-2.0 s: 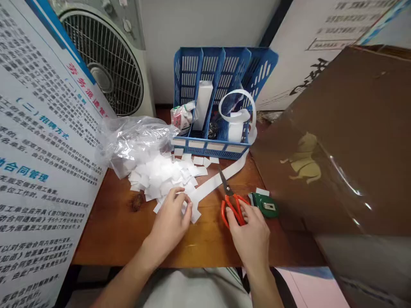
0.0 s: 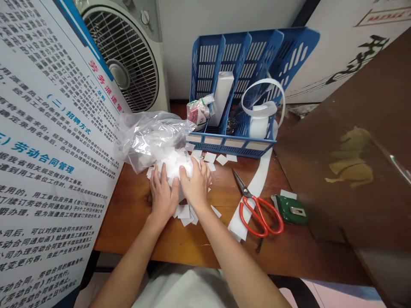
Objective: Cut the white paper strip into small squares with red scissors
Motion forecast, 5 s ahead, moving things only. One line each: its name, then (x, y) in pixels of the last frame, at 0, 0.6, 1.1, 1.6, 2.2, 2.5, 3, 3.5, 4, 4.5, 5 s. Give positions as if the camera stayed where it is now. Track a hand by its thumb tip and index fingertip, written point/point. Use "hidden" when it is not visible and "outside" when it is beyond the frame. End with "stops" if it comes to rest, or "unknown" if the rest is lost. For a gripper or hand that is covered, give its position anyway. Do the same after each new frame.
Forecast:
large heap of white paper squares: (178, 168) (182, 161) (154, 120) (144, 110) (137, 134) (134, 140) (132, 135) (132, 140) stops
handful of white paper squares: hidden hidden hidden hidden (175, 175) (175, 175) (175, 175) (175, 175) (181, 179) (181, 180) (186, 190)
clear plastic bag: (154, 137) (154, 137) (154, 137) (138, 125) (142, 130) (142, 133) (141, 130) (143, 130) (145, 135) stops
left hand: (175, 178)/(163, 164) (179, 172)/(167, 156) (146, 129)/(133, 120) (147, 126)/(134, 108) (145, 160)/(140, 145) (144, 169)/(145, 164) (145, 157)/(145, 153) (158, 157)/(160, 157) (191, 223)/(180, 186) (193, 203)/(171, 172) (193, 204)/(172, 171)
right hand: (182, 166)/(191, 157) (189, 161)/(196, 152) (156, 120)/(170, 113) (157, 105)/(162, 97) (138, 143)/(141, 126) (153, 160)/(144, 129) (143, 140)/(141, 125) (150, 146)/(145, 137) (213, 166)/(217, 163) (182, 165)/(183, 160) (172, 165)/(176, 157)

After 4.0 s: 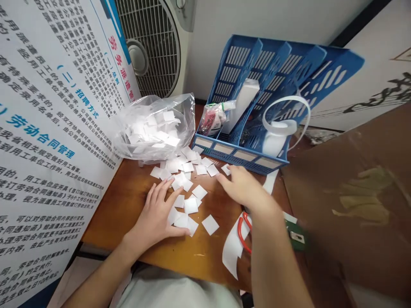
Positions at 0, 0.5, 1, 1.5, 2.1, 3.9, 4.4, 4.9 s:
handful of white paper squares: (184, 181) (183, 182) (186, 193) (191, 194) (191, 190) (178, 184) (203, 155) hidden
left hand: (187, 230)/(183, 189) (192, 209)/(175, 172) (192, 209)/(176, 171) (192, 210)/(176, 171) (193, 211)/(180, 176) (177, 179)/(178, 167) (203, 155)/(203, 136) unknown
right hand: (220, 174)/(223, 171) (188, 168)/(189, 162) (177, 166)/(181, 157) (214, 177)/(209, 165) (204, 226)/(196, 213) (186, 173)/(178, 171) unknown

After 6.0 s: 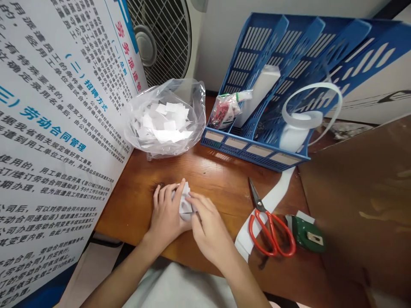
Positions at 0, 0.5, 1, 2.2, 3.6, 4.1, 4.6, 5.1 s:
red-handled scissors: (266, 218) (266, 218) (266, 218) (266, 218) (266, 218) (265, 216) (265, 213) (276, 221)
long white paper strip: (275, 196) (275, 196) (275, 196) (275, 196) (275, 196) (275, 196) (275, 196) (287, 203)
small bunch of white paper squares: (186, 204) (186, 212) (189, 226) (174, 206) (157, 186) hidden hidden hidden
left hand: (191, 210)/(186, 182) (190, 212)/(193, 190) (196, 216)/(196, 213) (170, 188)/(165, 167) (138, 182)/(145, 180) (145, 186)/(148, 182) (255, 239)/(230, 238) (236, 225)/(235, 228)
right hand: (198, 214)/(185, 201) (194, 214)/(185, 198) (217, 205)/(217, 192) (185, 211)/(176, 201) (169, 190)/(162, 185) (191, 142)/(199, 107) (271, 231)/(276, 228) (272, 229)/(284, 229)

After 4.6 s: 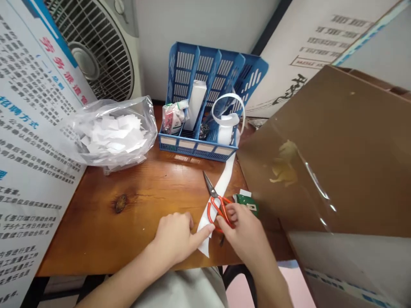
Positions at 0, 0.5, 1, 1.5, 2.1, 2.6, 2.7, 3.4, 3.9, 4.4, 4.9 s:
red-handled scissors: (216, 201) (224, 205) (219, 223) (200, 219) (195, 219) (217, 218) (216, 219) (216, 217) (219, 220) (208, 200) (175, 203)
long white paper strip: (223, 183) (224, 188) (213, 177) (222, 166) (222, 166) (209, 178) (209, 178) (209, 180) (207, 183) (204, 186) (208, 182)
small white paper square: (245, 193) (245, 193) (245, 193) (248, 190) (148, 131) hidden hidden hidden hidden hidden hidden
small white paper square: hidden hidden (181, 201) (181, 201) (181, 201) (184, 203) (184, 200) (176, 201) (170, 205) (189, 211) (172, 219)
left hand: (208, 226)/(192, 233) (195, 219)/(195, 222) (178, 192)/(175, 179) (250, 190)/(245, 187) (157, 138)/(162, 136) (183, 202)/(177, 200) (183, 204)/(178, 199) (178, 199)/(179, 202) (177, 205)/(173, 205) (175, 214)/(167, 210) (169, 216)/(170, 210)
right hand: (222, 215)/(225, 212) (221, 213)/(230, 210) (211, 230)/(215, 229) (198, 220)/(200, 211) (197, 224)/(200, 217) (210, 225)/(217, 218) (209, 225)/(216, 219) (209, 224)/(216, 218) (208, 223)/(216, 219) (192, 210)/(200, 205) (170, 215)/(176, 208)

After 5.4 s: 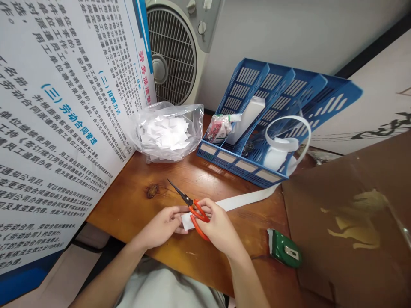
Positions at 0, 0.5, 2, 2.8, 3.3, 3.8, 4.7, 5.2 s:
red-handled scissors: (193, 207) (192, 205) (232, 234) (231, 234) (240, 263) (209, 266) (206, 256) (253, 267)
long white paper strip: (238, 201) (237, 199) (230, 207) (230, 210) (225, 205) (229, 211) (227, 205) (221, 199)
small white paper square: (187, 222) (185, 219) (190, 222) (190, 223) (186, 219) (192, 224) (189, 218) (183, 211)
left hand: (193, 216)/(196, 212) (195, 217)/(195, 215) (193, 218)/(196, 214) (193, 216)/(196, 223) (188, 211)/(190, 217) (193, 216)/(195, 220) (188, 211)/(190, 215) (187, 202)/(187, 208)
right hand: (191, 215)/(194, 212) (192, 213)/(195, 208) (198, 221)/(213, 232) (199, 222)/(212, 231) (219, 276)/(225, 263) (202, 281)/(197, 282) (203, 269)/(201, 286) (237, 270)/(244, 279)

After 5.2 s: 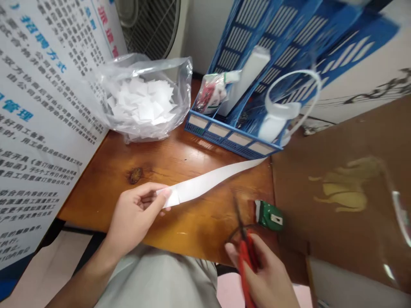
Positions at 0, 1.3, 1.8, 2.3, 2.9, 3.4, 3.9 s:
red-handled scissors: (245, 244) (203, 206) stops
long white paper strip: (212, 178) (337, 120) (242, 235) (217, 229) (224, 124) (225, 141) (218, 151)
small white paper square: (171, 198) (166, 178) (128, 183) (150, 192) (151, 182) (165, 204) (166, 205)
left hand: (174, 190)/(175, 195) (167, 173)/(170, 172) (131, 179)/(131, 177) (152, 186)/(153, 188) (155, 179)/(155, 179) (166, 198)/(169, 202) (171, 201)/(178, 203)

